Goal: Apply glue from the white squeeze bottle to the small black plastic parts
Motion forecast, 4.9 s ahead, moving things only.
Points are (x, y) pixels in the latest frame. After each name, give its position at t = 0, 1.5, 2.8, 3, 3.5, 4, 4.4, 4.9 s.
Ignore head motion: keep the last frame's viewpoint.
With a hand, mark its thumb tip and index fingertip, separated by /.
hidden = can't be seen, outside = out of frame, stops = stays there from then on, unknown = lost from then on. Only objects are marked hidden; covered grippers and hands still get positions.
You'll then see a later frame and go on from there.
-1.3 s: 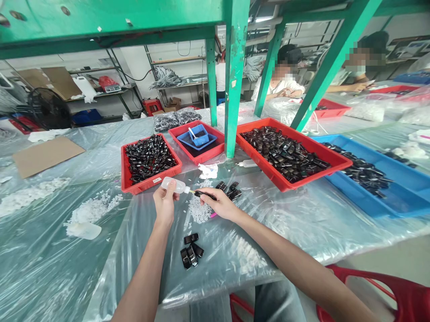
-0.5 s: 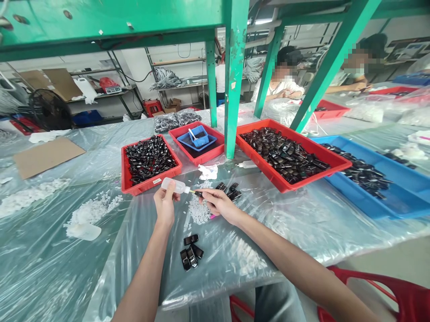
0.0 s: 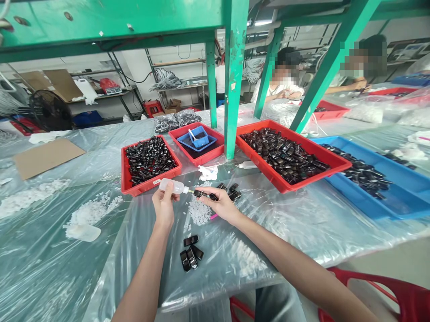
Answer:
small black plastic part: (200, 194) (200, 193) (245, 183) hidden hidden hidden hidden hidden
small black plastic part: (213, 197) (213, 198) (222, 188) (224, 187) (202, 195) stops
right hand: (198, 198)/(194, 189) (199, 197)/(194, 188) (236, 185)/(231, 180) (225, 188)/(215, 180) (202, 198)/(201, 195) (205, 196)/(199, 194) stops

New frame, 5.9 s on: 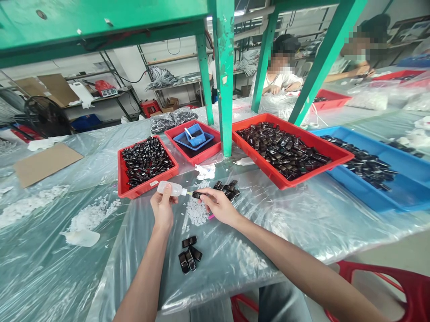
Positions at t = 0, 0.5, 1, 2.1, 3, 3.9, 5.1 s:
white squeeze glue bottle: (172, 189) (171, 189) (171, 188) (171, 189) (165, 189) stops
small black plastic part: (198, 195) (198, 194) (198, 194) (200, 194) (209, 184) hidden hidden
small black plastic part: (196, 254) (196, 254) (196, 254) (196, 254) (196, 254) (196, 254) (199, 233)
left hand: (171, 183)/(173, 190) (170, 183)/(172, 189) (170, 183)/(173, 189) (170, 183)/(173, 191) (162, 183)/(167, 190) (156, 181)/(165, 191) (157, 181)/(167, 190)
right hand: (198, 195)/(193, 193) (199, 194)/(193, 192) (198, 197)/(194, 191) (200, 198)/(194, 191) (211, 187)/(207, 182) (192, 246)/(186, 236) (199, 236)/(196, 236)

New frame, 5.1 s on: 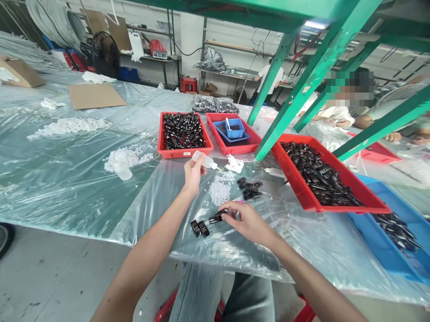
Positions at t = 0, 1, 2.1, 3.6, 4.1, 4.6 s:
small black plastic part: (215, 219) (213, 216) (220, 213) (234, 188) (232, 190) (231, 189)
small black plastic part: (223, 212) hidden (230, 216) hidden (237, 197) (236, 198)
right hand: (222, 214)/(218, 213) (215, 220)/(211, 216) (224, 216)/(221, 211) (233, 178)/(231, 189) (231, 187)/(224, 187) (231, 193)/(224, 182)

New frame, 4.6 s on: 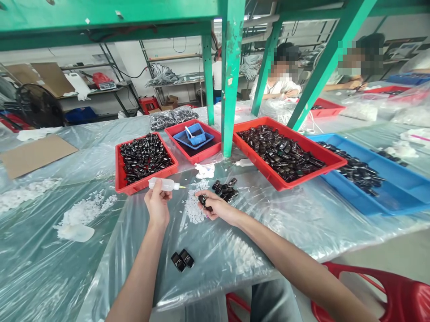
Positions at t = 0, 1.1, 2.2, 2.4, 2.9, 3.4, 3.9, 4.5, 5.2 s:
white squeeze glue bottle: (163, 184) (166, 184) (171, 185) stops
small black plastic part: (203, 200) (199, 193) stops
small black plastic part: (209, 208) (209, 233) stops
left hand: (160, 179)/(165, 186) (163, 178)/(167, 186) (169, 180)/(173, 188) (170, 181)/(173, 187) (170, 180)/(174, 186) (170, 180)/(175, 186) (171, 180)/(175, 186) stops
right hand: (204, 205)/(195, 195) (199, 196)/(197, 195) (199, 195)/(196, 194) (199, 194)/(196, 194) (200, 195)/(195, 195) (199, 195)/(195, 195) (199, 196)/(195, 195) (200, 190)/(195, 193) (199, 196)/(198, 188)

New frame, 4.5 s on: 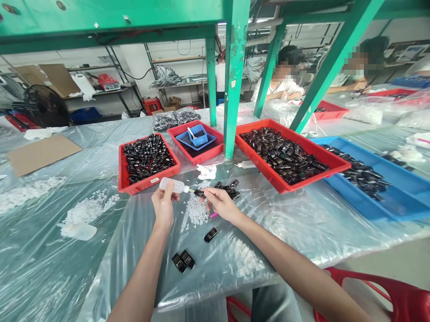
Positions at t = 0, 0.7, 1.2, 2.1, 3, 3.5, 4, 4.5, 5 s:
small black plastic part: (210, 235) (210, 235) (210, 235) (210, 235) (208, 237) (198, 193) stops
right hand: (202, 192)/(197, 194) (201, 197)/(200, 189) (200, 198)/(200, 190) (205, 193)/(203, 188) (210, 239)/(208, 239) (200, 193)/(205, 201) stops

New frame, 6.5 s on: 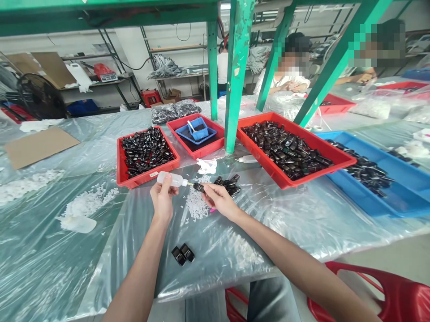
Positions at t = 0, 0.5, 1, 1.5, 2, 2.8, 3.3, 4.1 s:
white squeeze glue bottle: (172, 180) (172, 180) (171, 180) (171, 180) (172, 180) (163, 179) stops
small black plastic part: (199, 187) (200, 187) (200, 187) (199, 188) (200, 187) (236, 183) hidden hidden
pair of small black plastic parts: (183, 255) (183, 255) (183, 255) (183, 255) (183, 255) (183, 255) (183, 255) (199, 236)
left hand: (171, 174)/(174, 181) (170, 174)/(173, 180) (170, 174)/(173, 180) (169, 174)/(172, 180) (169, 174)/(173, 182) (159, 173)/(164, 180) (151, 171)/(162, 181) (155, 171)/(165, 181)
right hand: (203, 185)/(197, 194) (200, 191)/(197, 183) (200, 193)/(197, 185) (200, 193)/(199, 186) (201, 192)/(200, 186) (239, 185)/(233, 181) (185, 252)/(192, 244) (193, 241)/(189, 238)

